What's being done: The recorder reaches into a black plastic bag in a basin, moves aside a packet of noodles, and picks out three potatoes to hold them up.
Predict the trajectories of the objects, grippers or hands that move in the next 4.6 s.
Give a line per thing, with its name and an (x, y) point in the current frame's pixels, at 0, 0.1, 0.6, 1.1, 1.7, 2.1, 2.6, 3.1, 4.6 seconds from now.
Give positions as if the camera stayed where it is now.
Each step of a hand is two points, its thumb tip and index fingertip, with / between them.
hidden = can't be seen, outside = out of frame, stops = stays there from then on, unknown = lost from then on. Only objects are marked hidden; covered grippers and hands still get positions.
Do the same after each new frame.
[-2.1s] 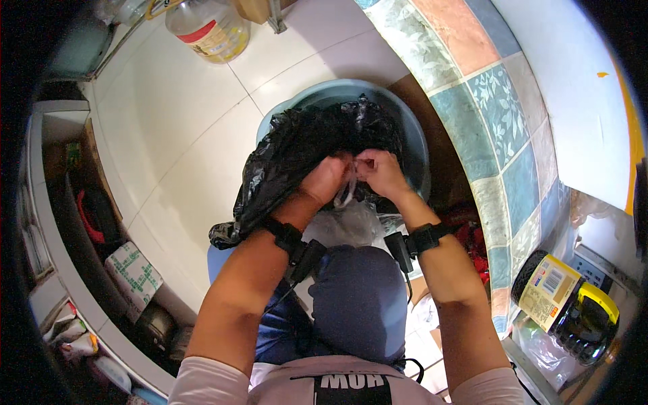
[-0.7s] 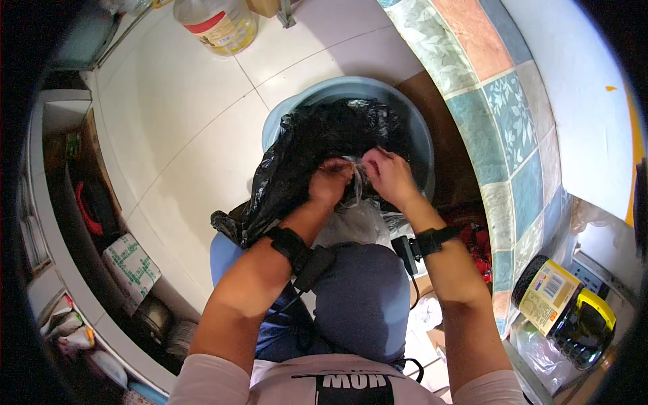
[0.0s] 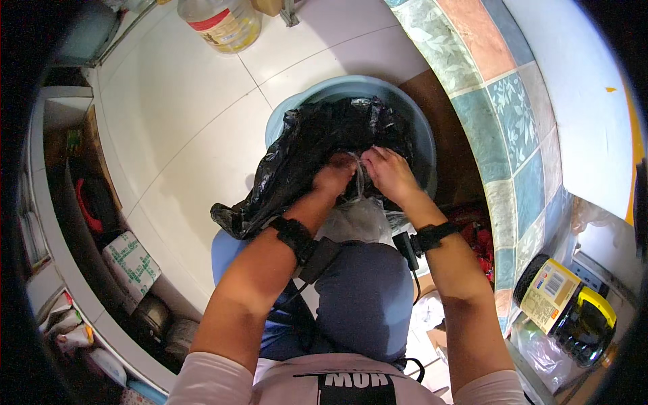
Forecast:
left hand: (354, 164)/(351, 168) (355, 166)/(353, 170) (358, 164)/(350, 159) (364, 160)/(355, 159) (367, 160)/(350, 159) (365, 163)/(352, 167) (357, 164)/(350, 156) (357, 163)/(351, 144) unknown
right hand: (369, 163)/(370, 156) (368, 164)/(369, 157) (366, 163)/(365, 156) (369, 170)/(368, 161) (369, 165)/(369, 159) (369, 162)/(366, 154) (369, 160)/(367, 156) (371, 159)/(370, 157) (370, 169)/(375, 176)

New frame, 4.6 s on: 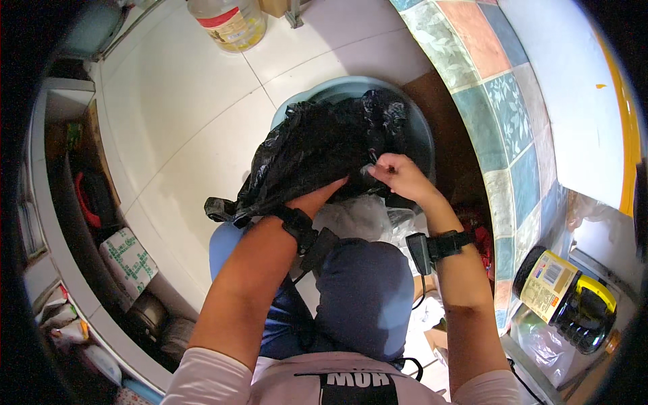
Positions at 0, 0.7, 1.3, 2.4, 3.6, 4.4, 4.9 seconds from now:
black plastic bag: hidden hidden (323, 145) (327, 142) (310, 145) stops
clear plastic bag of potatoes: (367, 175) (373, 177) (371, 167) (380, 164) (358, 174) stops
right hand: (373, 167)/(377, 174) (406, 163)/(400, 175) (383, 170)/(380, 162) (403, 153)/(402, 144) (366, 165)/(368, 162) (366, 166)/(369, 163) (358, 170)/(361, 163)

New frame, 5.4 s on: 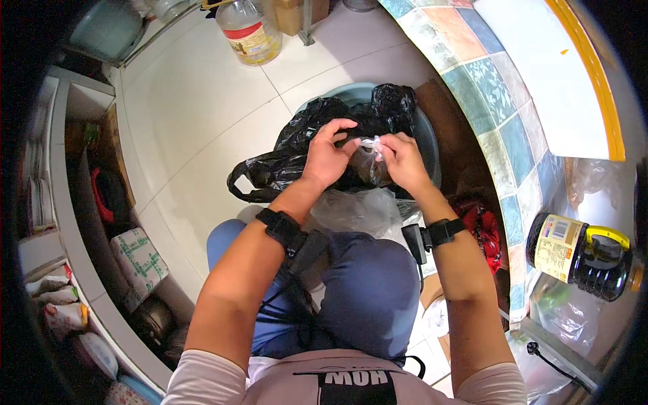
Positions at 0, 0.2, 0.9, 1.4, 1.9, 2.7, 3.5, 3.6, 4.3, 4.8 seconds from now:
black plastic bag: (319, 122) (319, 122) (319, 122) (319, 122) (319, 122) (335, 132) (338, 118) (341, 114) (332, 126) (313, 130)
clear plastic bag of potatoes: (369, 164) (376, 166) (381, 163) (379, 162) (378, 163) (377, 161) (369, 150) (371, 147) (357, 156) (364, 165)
left hand: (359, 143)/(356, 133) (369, 158)/(364, 150) (376, 154)/(375, 148) (372, 149)/(369, 151) (357, 141)/(357, 138) (322, 202)/(326, 199) (328, 164)/(309, 120) (331, 163)/(312, 117) (303, 191)/(299, 153) (355, 163)/(346, 129)
right hand: (379, 148)/(380, 146) (387, 148)/(386, 152) (392, 143)/(390, 146) (384, 154)/(391, 151) (395, 168)/(392, 161) (428, 154)/(420, 145) (378, 161)/(368, 148) (379, 162)/(373, 148) (363, 165)/(373, 150) (406, 159)/(416, 146)

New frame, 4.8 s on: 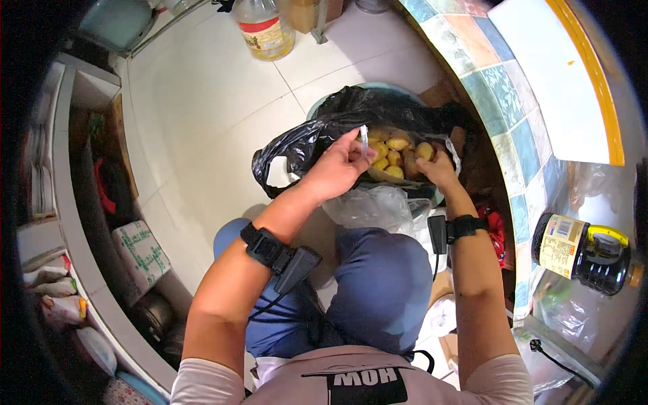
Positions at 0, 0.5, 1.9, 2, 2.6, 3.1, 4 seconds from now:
black plastic bag: (339, 124) (351, 127) (350, 132) (348, 132) (352, 126) (352, 126) (347, 114)
clear plastic bag of potatoes: (395, 157) (391, 169) (387, 169) (381, 169) (373, 164) (373, 164) (387, 147)
oblong brownish potato: (424, 153) (415, 166) (334, 183) (336, 181) (322, 174) (326, 180) (301, 147)
small round yellow potato: hidden hidden (390, 177) (388, 177) (392, 165) (360, 170) (342, 143)
left hand: (371, 160)/(362, 126) (356, 181)/(354, 147) (345, 181)/(352, 172) (349, 181)/(356, 168) (330, 167)/(343, 160) (306, 159)/(346, 158) (269, 132)/(325, 123)
right hand: (416, 159)/(424, 147) (424, 161)/(418, 157) (405, 183)/(401, 160) (403, 175)/(392, 162) (397, 167)/(397, 159) (367, 178)/(363, 154) (407, 149)/(399, 136)

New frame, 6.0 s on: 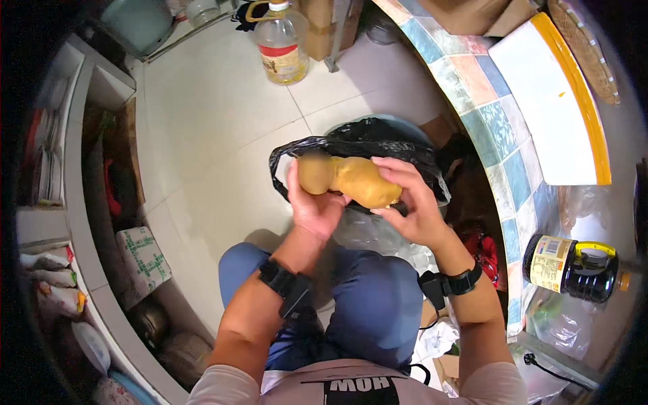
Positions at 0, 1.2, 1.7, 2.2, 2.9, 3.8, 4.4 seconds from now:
black plastic bag: (359, 142) (359, 142) (359, 142) (364, 150) (362, 158) (355, 162) (348, 170)
clear plastic bag of potatoes: hidden (388, 177) (402, 179) (400, 183) (391, 185) (390, 186) hidden
oblong brownish potato: (315, 172) (297, 164) (297, 171) (307, 186) (291, 205) (234, 222) (210, 233)
small round yellow potato: (341, 165) (331, 158) (335, 168) (344, 186) (325, 206) (265, 216) (238, 223)
large yellow potato: (369, 183) (312, 191) (314, 205) (322, 225) (305, 243) (249, 260) (225, 267)
left hand: (292, 161)/(325, 156) (273, 161)/(314, 152) (274, 166)/(316, 156) (284, 180)/(326, 174) (270, 199)/(309, 194) (212, 221)/(248, 209) (188, 236)/(219, 216)
right hand: (381, 212)/(386, 173) (406, 198)/(397, 187) (373, 210)/(371, 173) (357, 192)/(349, 182) (408, 211)/(399, 195) (447, 188)/(454, 185) (362, 195)/(360, 189)

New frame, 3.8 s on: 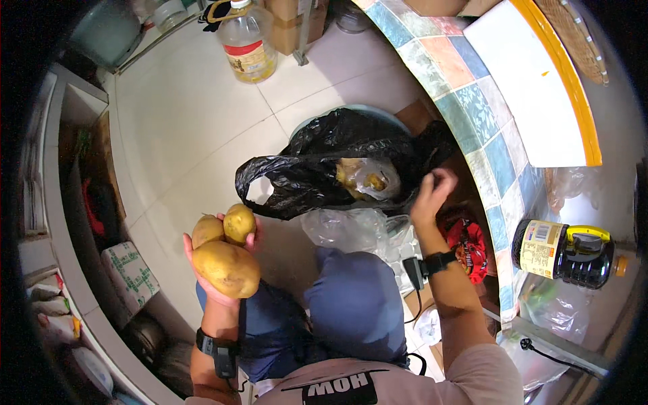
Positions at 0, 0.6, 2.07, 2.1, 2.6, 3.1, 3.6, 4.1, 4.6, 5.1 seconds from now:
black plastic bag: (329, 157) (324, 165) (349, 167) (348, 167) (360, 170) stops
oblong brownish potato: (209, 232) (186, 244) (180, 237) (176, 239) (124, 339) hidden hidden hidden hidden hidden
small round yellow potato: (239, 223) (212, 232) (211, 224) (208, 226) (168, 333) hidden hidden hidden hidden hidden
large yellow potato: (227, 268) (205, 278) (202, 280) (198, 284) outside hidden hidden hidden hidden hidden
left hand: (187, 233)/(221, 217) (165, 250)/(193, 227) (158, 243)/(190, 217) (155, 244)/(187, 217) (102, 333)/(128, 320) unknown
right hand: (428, 176)/(435, 173) (341, 189)/(338, 183) (372, 217)/(370, 210) (378, 216)/(374, 210) (418, 278)/(409, 271) (525, 358)/(520, 348) unknown

